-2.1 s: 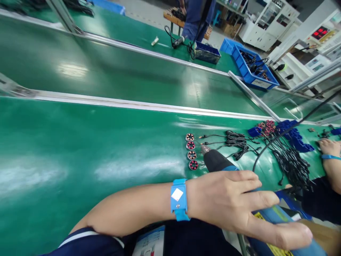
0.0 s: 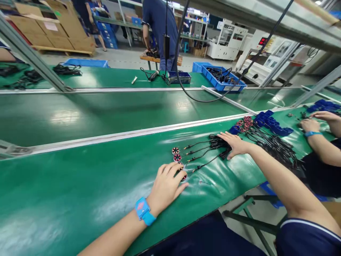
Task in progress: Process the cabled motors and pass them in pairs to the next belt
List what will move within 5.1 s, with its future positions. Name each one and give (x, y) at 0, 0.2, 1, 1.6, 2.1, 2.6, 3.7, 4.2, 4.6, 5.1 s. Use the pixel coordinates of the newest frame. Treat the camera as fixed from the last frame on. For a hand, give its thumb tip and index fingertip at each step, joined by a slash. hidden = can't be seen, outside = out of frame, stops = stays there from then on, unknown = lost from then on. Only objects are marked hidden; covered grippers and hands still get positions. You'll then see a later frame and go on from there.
bunch of motors with black cables: (208, 146) (206, 148) (222, 151) (237, 149) stops
copper-wound motor with black cable: (184, 176) (181, 173) (188, 144) (207, 133) (207, 132) (207, 132) (195, 141) (189, 148) (184, 165) (183, 169)
blue plastic motor housing: hidden hidden hidden hidden (285, 131) (275, 128) (182, 167) (183, 172) stops
left hand: (187, 182)/(186, 177) (183, 177)/(181, 175) (186, 147)/(187, 142) (203, 154)/(206, 146) (207, 192)/(210, 179) (209, 184)/(210, 178) (186, 169)/(186, 159) (186, 179)/(182, 161) (187, 180)/(180, 159) (188, 180)/(181, 162)
right hand: (228, 159)/(218, 136) (224, 155)/(218, 138) (237, 168)/(240, 156) (251, 160)/(256, 152) (276, 133)/(278, 131) (274, 129)/(275, 129) (196, 144)/(193, 137) (191, 153)/(191, 147) (190, 171)/(189, 168) (196, 173)/(189, 165)

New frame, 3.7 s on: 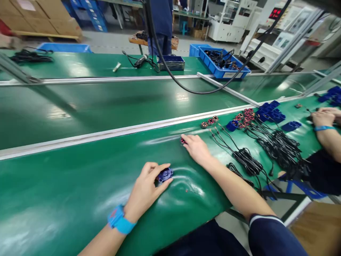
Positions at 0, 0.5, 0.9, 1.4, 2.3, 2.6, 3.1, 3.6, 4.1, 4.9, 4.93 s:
copper-wound motor with black cable: (183, 141) (174, 152) (161, 178) (164, 181) (163, 184) (161, 184) (154, 182) (155, 181) (154, 182) (154, 177) (154, 177)
blue plastic motor housing: (165, 175) (164, 181) (163, 182) (165, 181) (166, 185) (164, 184) (156, 181) (157, 180) (156, 181) (154, 175) (155, 175)
left hand: (169, 178)/(169, 165) (168, 189)/(164, 168) (169, 191)/(161, 166) (171, 191)/(162, 169) (171, 192)/(167, 185) (172, 192)/(168, 180) (167, 181)/(156, 181) (165, 182)/(155, 181) (163, 182)/(154, 179) (156, 184)/(158, 180) (156, 184)/(158, 180)
right hand: (185, 143)/(182, 136) (177, 157)/(177, 149) (171, 183)/(169, 179) (180, 183)/(172, 173) (181, 177)/(176, 174) (177, 177)/(172, 171) (168, 184)/(161, 184) (166, 184)/(164, 184) (168, 183)/(159, 179) (164, 183)/(159, 178) (164, 183)/(159, 179)

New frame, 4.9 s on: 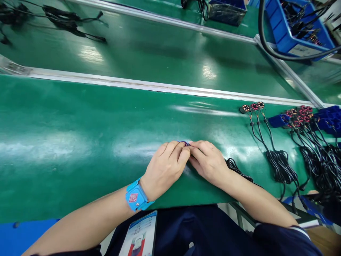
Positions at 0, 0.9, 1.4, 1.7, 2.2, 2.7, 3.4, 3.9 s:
copper-wound motor with black cable: (185, 146) (187, 148) (182, 148) (189, 151) (193, 153) (196, 154) (279, 119) (291, 119)
blue plastic motor housing: (185, 144) (187, 147) (182, 148) (189, 151) (193, 153) (195, 154) (278, 120) (291, 119)
left hand: (184, 154)/(186, 150) (185, 156)/(192, 148) (179, 155)/(181, 134) (184, 160)/(181, 136) (188, 164)/(185, 142) (193, 163)/(185, 139) (192, 160)/(185, 135) (191, 161)/(185, 136)
right hand: (190, 155)/(186, 149) (190, 156)/(193, 146) (185, 159)/(186, 142) (188, 165)/(192, 143) (185, 172)/(187, 154) (191, 166)/(194, 142) (270, 120)/(280, 113) (257, 157)/(267, 156)

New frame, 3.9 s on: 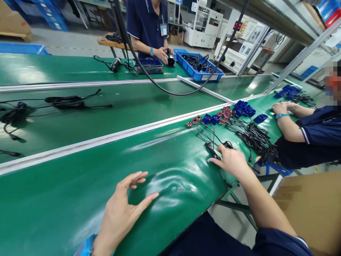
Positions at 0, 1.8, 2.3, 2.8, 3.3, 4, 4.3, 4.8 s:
bundle of red motors with black cables: (51, 105) (45, 100) outside (16, 103) (10, 108) (11, 92) (26, 105) (85, 127)
right hand: (212, 154)/(219, 149) (106, 103)/(102, 93) (68, 100)/(72, 101) (80, 111)/(81, 103) (77, 119)/(82, 105) (93, 101)/(88, 88) (118, 112)/(111, 100) (161, 131)/(160, 118)

